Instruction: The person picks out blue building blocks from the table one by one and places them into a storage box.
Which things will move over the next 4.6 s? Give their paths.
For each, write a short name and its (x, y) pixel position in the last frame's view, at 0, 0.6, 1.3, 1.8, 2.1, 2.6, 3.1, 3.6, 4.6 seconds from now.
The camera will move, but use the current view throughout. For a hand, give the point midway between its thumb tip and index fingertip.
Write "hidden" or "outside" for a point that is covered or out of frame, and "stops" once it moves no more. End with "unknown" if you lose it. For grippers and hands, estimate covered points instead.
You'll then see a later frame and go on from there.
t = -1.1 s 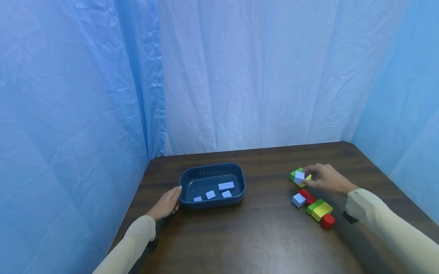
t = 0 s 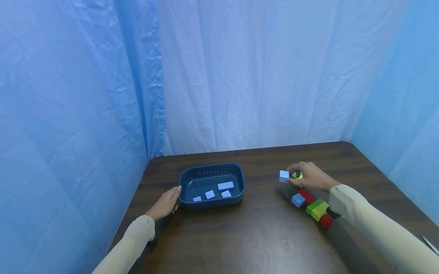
light blue cube block: (284, 177) (275, 176) (261, 176) (255, 176) (251, 175) (242, 177) (236, 176) (229, 175) (214, 179)
right hand: (283, 178) (274, 176) (260, 176) (255, 176) (250, 176) (242, 177) (236, 176) (229, 175) (214, 181)

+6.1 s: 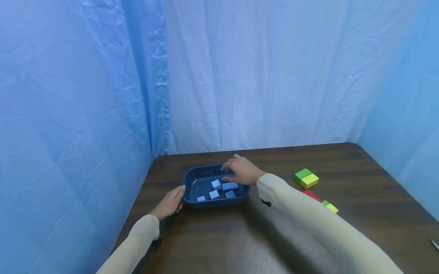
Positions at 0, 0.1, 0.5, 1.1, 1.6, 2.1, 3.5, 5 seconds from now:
light blue cube block: hidden hidden hidden hidden (302, 202) (302, 202) (302, 202) (298, 183)
right hand: (221, 175) (222, 174) (232, 173) (244, 171) (256, 174) (268, 177) (299, 200) (295, 183)

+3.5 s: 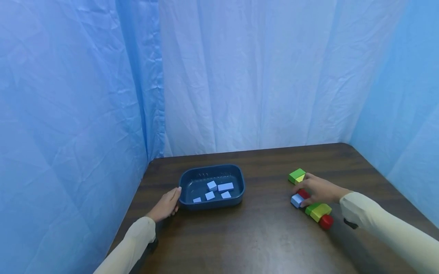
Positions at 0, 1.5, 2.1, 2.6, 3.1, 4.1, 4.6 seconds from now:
light blue cube block: (297, 201) (292, 182) (285, 179) (276, 176) (267, 174) (249, 173) (241, 175)
right hand: (293, 200) (289, 183) (282, 179) (273, 176) (265, 174) (247, 174) (238, 175)

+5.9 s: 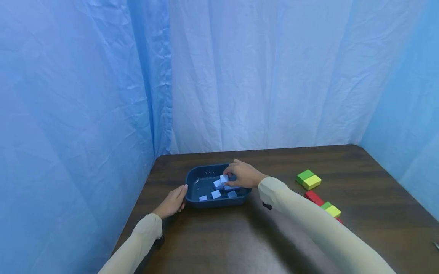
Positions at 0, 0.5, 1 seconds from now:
light blue cube block: (224, 180) (214, 184) (207, 187)
right hand: (222, 181) (211, 183) (205, 186)

